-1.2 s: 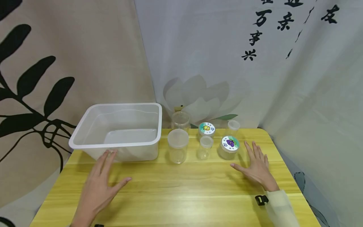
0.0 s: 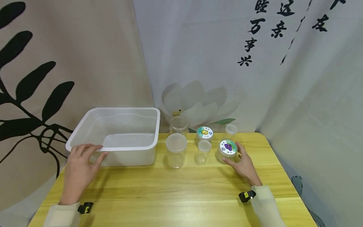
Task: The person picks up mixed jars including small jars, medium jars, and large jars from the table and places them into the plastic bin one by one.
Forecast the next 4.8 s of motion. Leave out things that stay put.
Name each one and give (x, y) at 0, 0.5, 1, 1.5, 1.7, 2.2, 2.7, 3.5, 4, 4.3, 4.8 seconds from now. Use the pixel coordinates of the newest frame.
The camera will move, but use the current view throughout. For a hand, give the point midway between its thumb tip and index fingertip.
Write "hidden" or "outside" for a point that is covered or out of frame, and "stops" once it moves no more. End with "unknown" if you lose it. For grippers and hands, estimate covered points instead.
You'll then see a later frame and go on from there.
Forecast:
clear jar with grape-label lid: (227, 152) (227, 152) (228, 152) (229, 148) (229, 146) (227, 140) (220, 135) (202, 128) (190, 126) (183, 125) (173, 122)
left hand: (101, 151) (101, 151) (108, 152) stops
right hand: (227, 149) (227, 149) (228, 149) (230, 145) (230, 144) (228, 138) (220, 133) (201, 126) (189, 124) (182, 122) (172, 119)

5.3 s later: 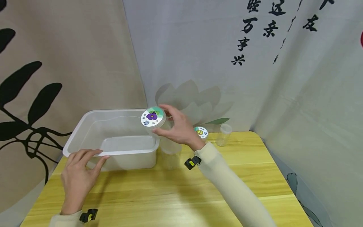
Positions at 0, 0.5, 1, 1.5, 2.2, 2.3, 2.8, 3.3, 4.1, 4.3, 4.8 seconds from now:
clear jar with grape-label lid: (155, 121) (145, 125) (139, 143) stops
right hand: (153, 118) (142, 122) (144, 123) (152, 124) (162, 129) (164, 130) (168, 136) (169, 143) (169, 147) stops

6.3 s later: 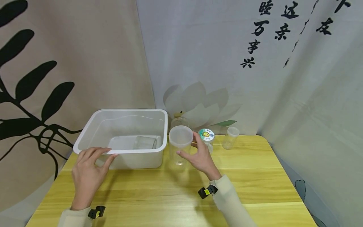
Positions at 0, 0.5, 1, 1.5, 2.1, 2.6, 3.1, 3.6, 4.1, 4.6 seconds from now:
large clear jar with translucent lid: (181, 145) (180, 138) (178, 129) (173, 122) (164, 115) (146, 110) (139, 114) (124, 139) stops
right hand: (179, 141) (178, 134) (177, 126) (171, 119) (162, 112) (147, 110) (138, 114) (137, 117) (143, 114) (154, 117)

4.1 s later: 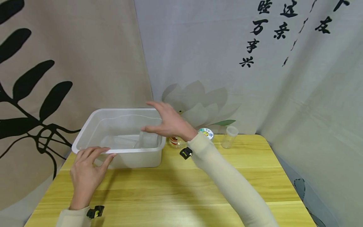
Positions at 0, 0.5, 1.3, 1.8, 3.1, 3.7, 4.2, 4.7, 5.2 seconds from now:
right hand: (141, 115) (153, 118) (172, 119) (182, 121) (202, 135) (204, 143) (204, 147) (202, 149) (201, 151)

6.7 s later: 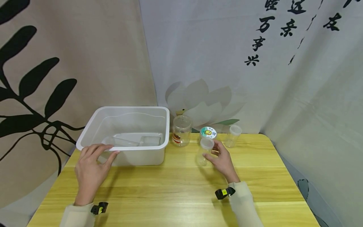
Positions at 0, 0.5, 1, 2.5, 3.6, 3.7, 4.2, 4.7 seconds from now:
small clear jar with translucent lid: (205, 150) (203, 146) (200, 141) (184, 125) (168, 115) (166, 114) (159, 110) (152, 109)
right hand: (202, 147) (200, 144) (197, 139) (181, 124) (165, 114) (164, 113) (156, 110) (149, 110)

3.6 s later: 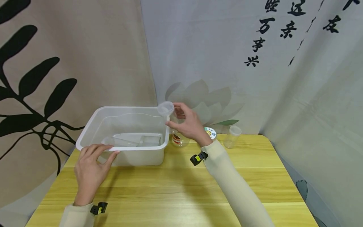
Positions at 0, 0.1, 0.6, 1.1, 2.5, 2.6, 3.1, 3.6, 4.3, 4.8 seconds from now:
small clear jar with translucent lid: (168, 115) (166, 114) (159, 111) (152, 109) (120, 139) stops
right hand: (165, 114) (164, 113) (156, 110) (149, 110) (159, 113) (161, 113) (167, 117) (175, 119) (191, 121) (202, 122)

